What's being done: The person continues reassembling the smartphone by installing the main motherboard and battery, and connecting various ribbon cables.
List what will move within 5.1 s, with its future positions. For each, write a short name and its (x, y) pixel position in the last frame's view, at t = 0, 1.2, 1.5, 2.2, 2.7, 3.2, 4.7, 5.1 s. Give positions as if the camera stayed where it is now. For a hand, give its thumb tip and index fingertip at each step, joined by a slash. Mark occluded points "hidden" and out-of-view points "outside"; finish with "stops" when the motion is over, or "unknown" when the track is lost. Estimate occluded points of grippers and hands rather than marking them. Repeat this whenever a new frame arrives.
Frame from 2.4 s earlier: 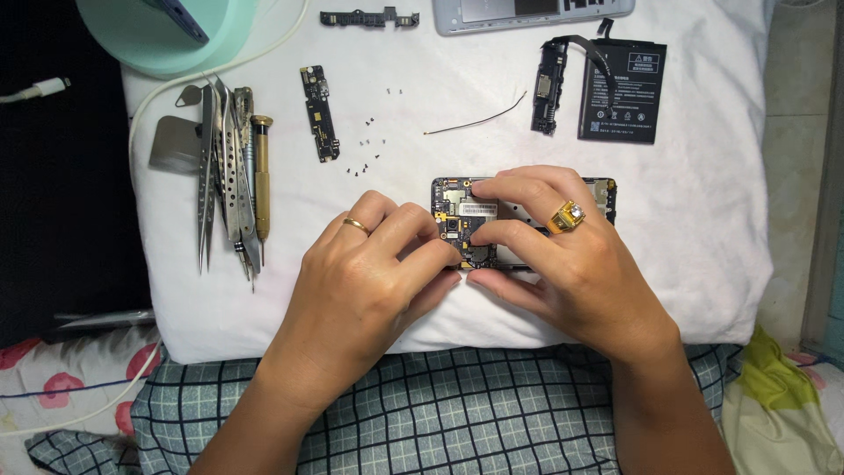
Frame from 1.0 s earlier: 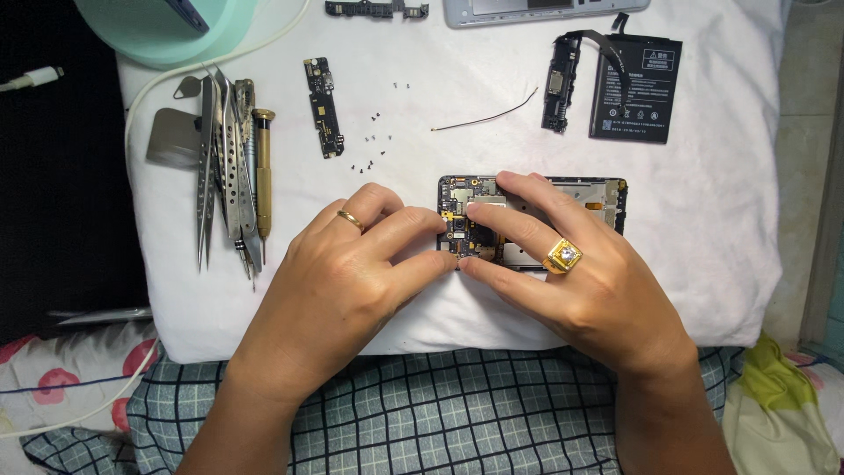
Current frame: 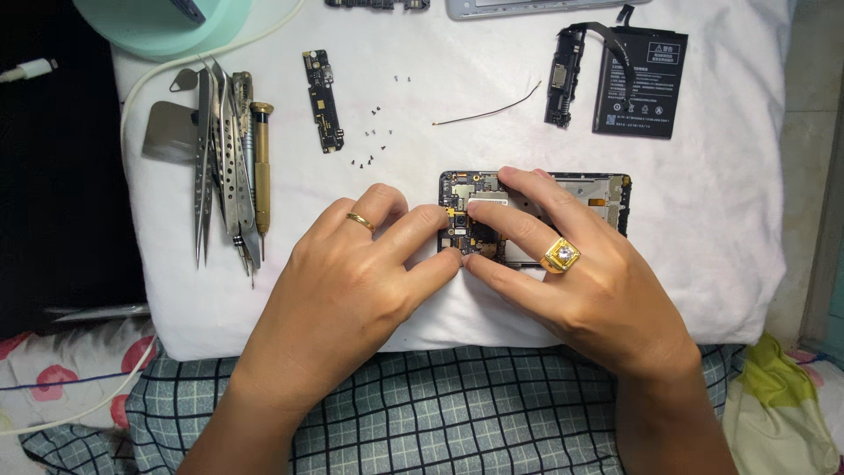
gold precision screwdriver: (261, 175) (261, 175) (261, 175) (261, 175) (261, 175) (261, 175) (267, 89) (282, 114)
left hand: (435, 254)/(428, 265) (422, 252)/(433, 249) (423, 254)/(410, 272) (430, 253)/(425, 277) (432, 260)/(430, 268) (414, 247)/(421, 235) (279, 111)/(267, 109) (285, 111)/(251, 90)
right hand: (490, 247)/(476, 252) (497, 252)/(475, 256) (494, 255)/(476, 255) (494, 251)/(475, 252) (499, 254)/(470, 254) (492, 252)/(477, 262) (498, 266)/(479, 269) (493, 265)/(476, 269)

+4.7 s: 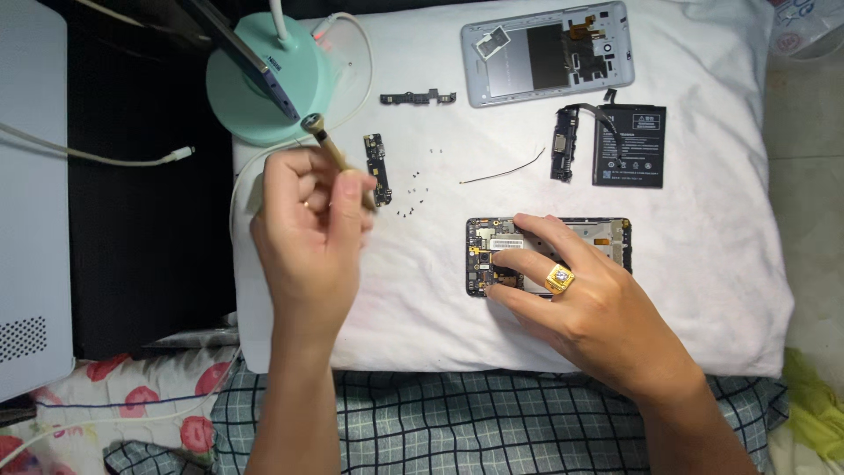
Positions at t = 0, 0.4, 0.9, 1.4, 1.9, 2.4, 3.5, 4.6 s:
gold precision screwdriver: (340, 161) (348, 176) (387, 193) (366, 185) (418, 245) (453, 256) (454, 263) (322, 200)
left hand: (348, 175)/(340, 174) (351, 175)/(330, 162) (404, 202)/(392, 189) (383, 185)/(371, 181) (437, 249)/(421, 232) (471, 262)/(457, 246) (475, 269)/(462, 256) (353, 197)/(326, 187)
right hand: (512, 289)/(497, 292) (508, 288)/(494, 292) (509, 288)/(496, 293) (509, 289)/(494, 292) (489, 302)/(493, 294) (486, 305)/(501, 290) (491, 296)/(501, 289) (489, 298)/(497, 296)

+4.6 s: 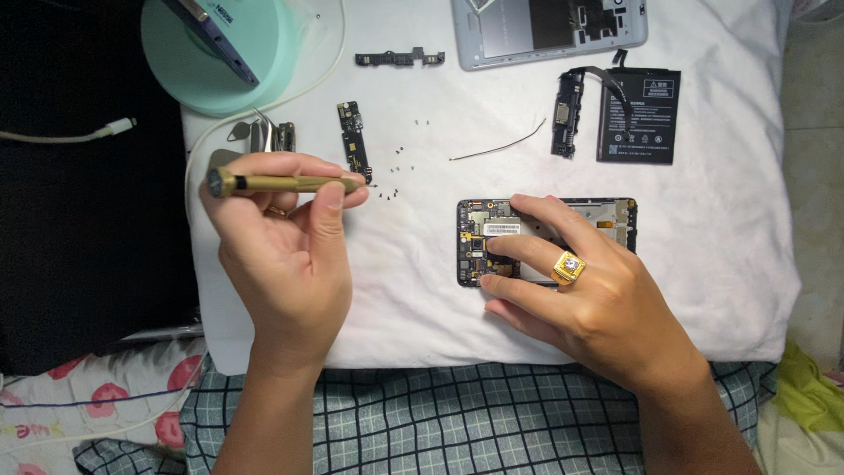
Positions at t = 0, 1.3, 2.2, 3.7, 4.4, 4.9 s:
gold precision screwdriver: (287, 183) hidden hidden (490, 289) stops
left hand: (326, 179)/(292, 167) (478, 285)/(469, 265) (469, 287)/(490, 272) (505, 288)/(525, 293) (489, 282)/(512, 294) (490, 280)/(509, 300)
right hand: (485, 290)/(494, 289) (486, 287)/(504, 289) (488, 282)/(504, 286) (496, 291)/(499, 261) stops

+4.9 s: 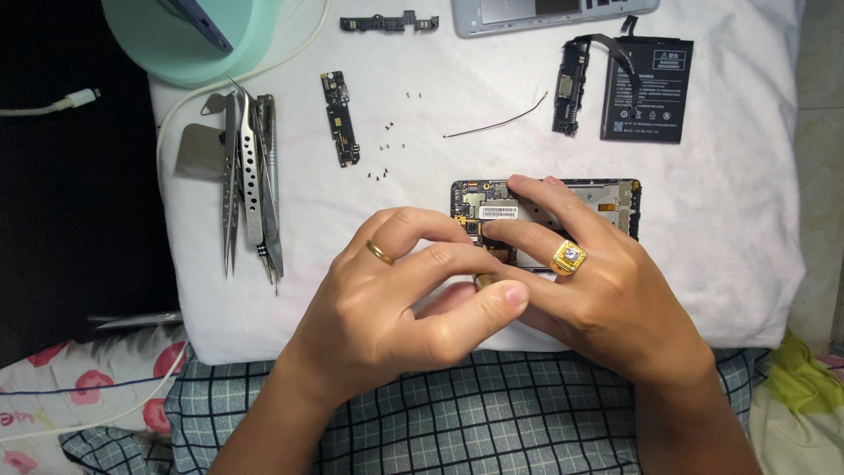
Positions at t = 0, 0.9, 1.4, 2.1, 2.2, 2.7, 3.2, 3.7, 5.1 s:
gold precision screwdriver: (484, 281) (483, 274) (420, 246) (369, 215) (369, 212) (278, 150) (302, 144) (303, 147) (424, 222)
left hand: (490, 268)/(512, 291) (494, 261)/(511, 282) (432, 259)/(402, 235) (383, 233)/(338, 182) (387, 230)/(344, 180) (299, 156)/(183, 91) (313, 147)/(263, 131) (314, 147)/(262, 128) (431, 236)/(379, 182)
right hand: (493, 272)/(500, 251) (492, 270)/(501, 253) (502, 261)/(488, 244) (519, 231)/(510, 218) (526, 229)/(504, 219) (537, 220)/(499, 227) (498, 234)/(471, 240) (463, 258)/(479, 221) (481, 240)/(497, 244)

